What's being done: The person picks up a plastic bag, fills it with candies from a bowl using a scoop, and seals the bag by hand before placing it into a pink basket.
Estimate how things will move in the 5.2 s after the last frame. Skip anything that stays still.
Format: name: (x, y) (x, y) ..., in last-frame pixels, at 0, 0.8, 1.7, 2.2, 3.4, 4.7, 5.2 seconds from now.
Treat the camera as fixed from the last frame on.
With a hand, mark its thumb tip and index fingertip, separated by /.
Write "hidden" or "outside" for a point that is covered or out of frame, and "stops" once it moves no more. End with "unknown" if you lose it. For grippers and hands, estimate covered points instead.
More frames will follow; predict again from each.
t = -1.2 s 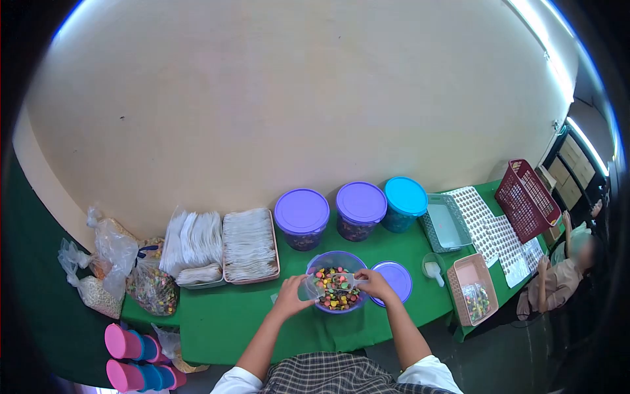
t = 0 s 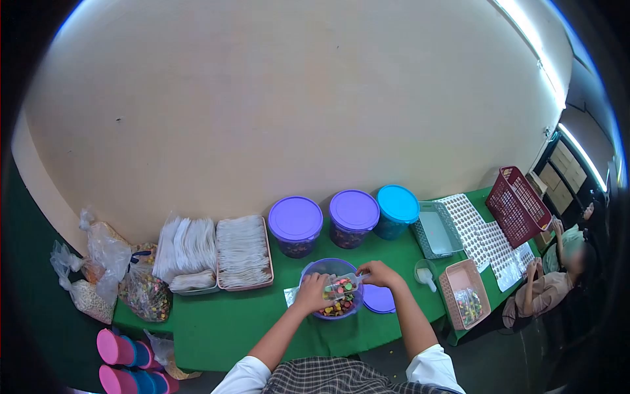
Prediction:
small clear plastic zip bag: (299, 295) (330, 285) (335, 283) (299, 286) (308, 301) (320, 294) (329, 302)
clear plastic candy scoop: (345, 284) (365, 272) (354, 265) (339, 289) (349, 285) hidden hidden
left hand: (333, 302)/(326, 276) (357, 292)/(349, 265) (346, 292)/(328, 267) (313, 296)/(287, 272) (316, 310)/(311, 286) (328, 304)/(307, 278) (326, 322)/(323, 313)
right hand: (362, 283)/(358, 274) (383, 270)/(377, 263) (372, 266)/(367, 262) (349, 292)/(343, 287) (362, 289)/(359, 278) (323, 300)/(323, 286) (335, 291)/(334, 285)

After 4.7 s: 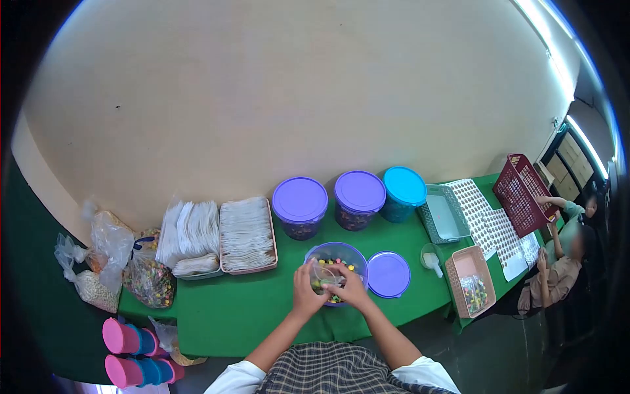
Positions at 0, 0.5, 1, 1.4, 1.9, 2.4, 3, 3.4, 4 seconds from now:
small clear plastic zip bag: (324, 277) (334, 286) (345, 290) (370, 300) (408, 292) (428, 281) (427, 279) stops
left hand: (332, 287)/(310, 260) (330, 306)/(327, 297) (345, 314)/(341, 294) (366, 285)/(365, 282) (404, 275)/(402, 273) (425, 269)/(420, 271) (422, 268)/(418, 269) (437, 278)/(434, 268) (424, 263)/(419, 264)
right hand: (327, 283)/(327, 268) (339, 274)/(339, 268) (352, 280)/(351, 273) (379, 284)/(375, 282) (411, 275)/(409, 274) (433, 268)/(431, 268) (437, 263)/(439, 259) (431, 268)/(427, 265) (431, 261)/(428, 262)

